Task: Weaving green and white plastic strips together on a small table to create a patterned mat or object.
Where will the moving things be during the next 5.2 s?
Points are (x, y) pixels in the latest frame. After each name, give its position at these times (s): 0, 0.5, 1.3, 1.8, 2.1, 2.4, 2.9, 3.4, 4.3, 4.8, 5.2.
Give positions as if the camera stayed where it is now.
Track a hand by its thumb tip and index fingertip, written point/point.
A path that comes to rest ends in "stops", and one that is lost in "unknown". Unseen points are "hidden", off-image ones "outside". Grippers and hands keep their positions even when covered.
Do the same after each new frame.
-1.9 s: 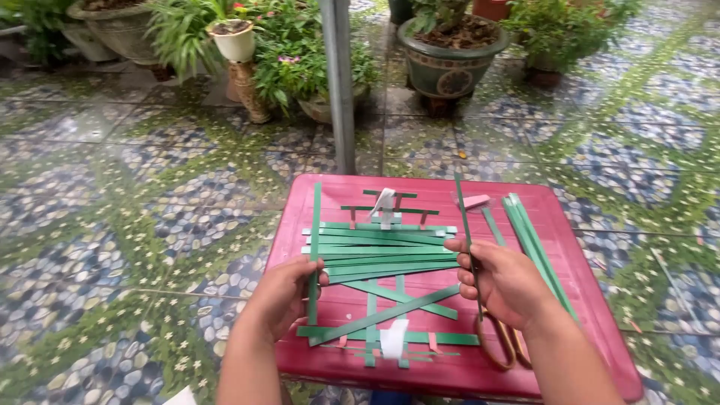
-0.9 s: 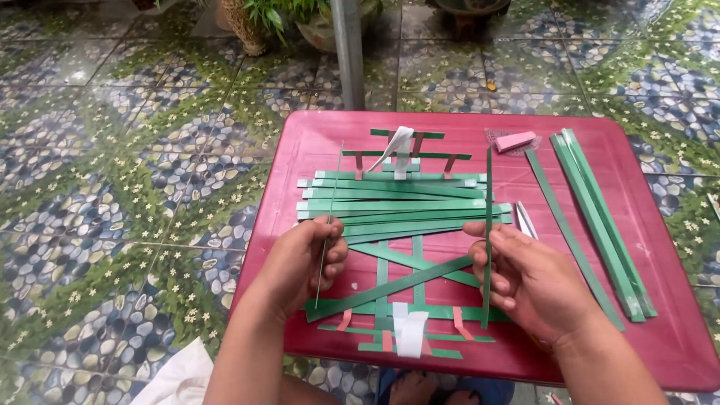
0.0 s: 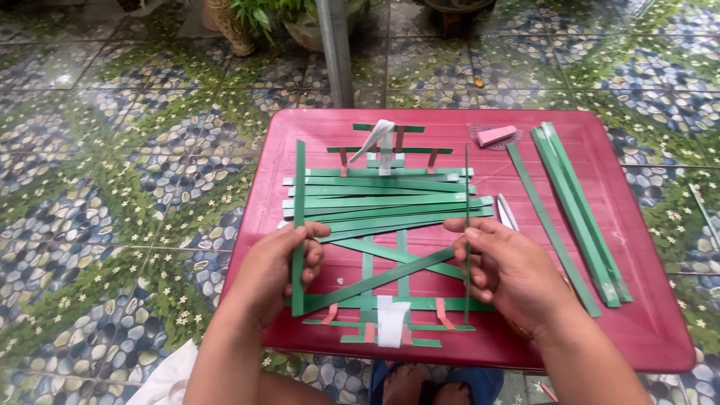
green plastic strip: (467, 234) (466, 239) (477, 236) (494, 239) (495, 238) (515, 229) (487, 240) stops
left hand: (303, 229)/(326, 233) (296, 215)/(330, 216) (294, 215)/(310, 212) (290, 218)/(303, 213) (292, 219)/(304, 211) (297, 220)/(309, 212) stops
right hand: (469, 234)/(448, 226) (467, 233)/(444, 226) (478, 231)/(454, 224) (494, 235)/(470, 227) (493, 238)/(474, 228) (512, 229)/(493, 221) (486, 235)/(473, 226) (485, 235)/(464, 223) stops

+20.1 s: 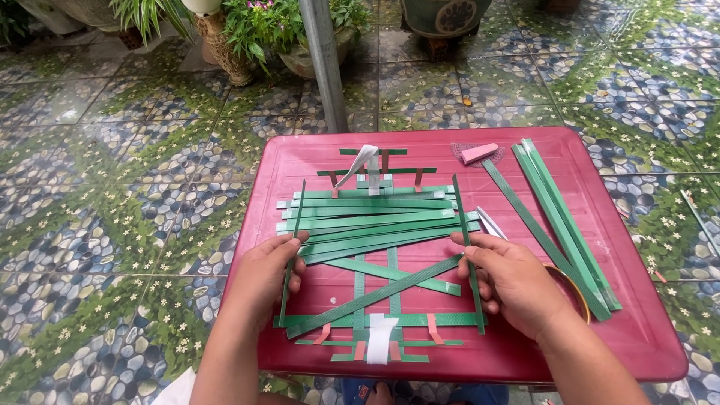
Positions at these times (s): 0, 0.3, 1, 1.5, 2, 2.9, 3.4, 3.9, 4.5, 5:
left hand: (295, 241)/(309, 234) (296, 242)/(309, 234) (294, 241)/(308, 234) (295, 241)/(309, 234) (295, 242)/(310, 234) (292, 240)/(311, 236) (293, 240)/(312, 236) (295, 241)/(311, 236) (298, 242)/(311, 238) (305, 251)/(289, 240)

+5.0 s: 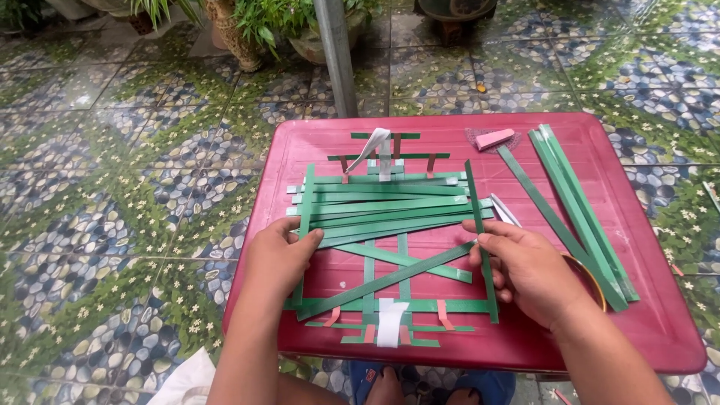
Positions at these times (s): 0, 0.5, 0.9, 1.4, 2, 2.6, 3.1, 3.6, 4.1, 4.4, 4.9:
green plastic strip: (304, 234) (340, 231) (340, 231) (340, 231) (340, 231) (340, 231) (340, 231) (340, 231) hidden hidden hidden
green plastic strip: (481, 241) (486, 236) (493, 231) (492, 230) (477, 240) (499, 230) (509, 230) (513, 227) (507, 230) stops
green strip framework with white loops: (386, 236) (386, 236) (386, 236) (386, 236) (386, 236) (386, 236) (389, 240) (375, 231) (379, 230) (375, 221) (381, 212)
left hand: (315, 235)/(299, 224) (305, 224)/(295, 208) (474, 349)/(480, 352) (499, 370)/(508, 369) (459, 315)/(481, 358) (391, 309)/(385, 293) (410, 316)/(388, 289) (353, 219)/(349, 222) (375, 202)/(371, 199) (378, 190)/(376, 187) (378, 190)/(377, 186)
right hand: (481, 237)/(467, 225) (487, 234)/(473, 222) (494, 231)/(474, 217) (489, 230)/(470, 219) (473, 234)/(457, 226) (497, 222)/(478, 211) (511, 218)/(493, 209) (505, 234)/(488, 228) (501, 236)/(481, 233) stops

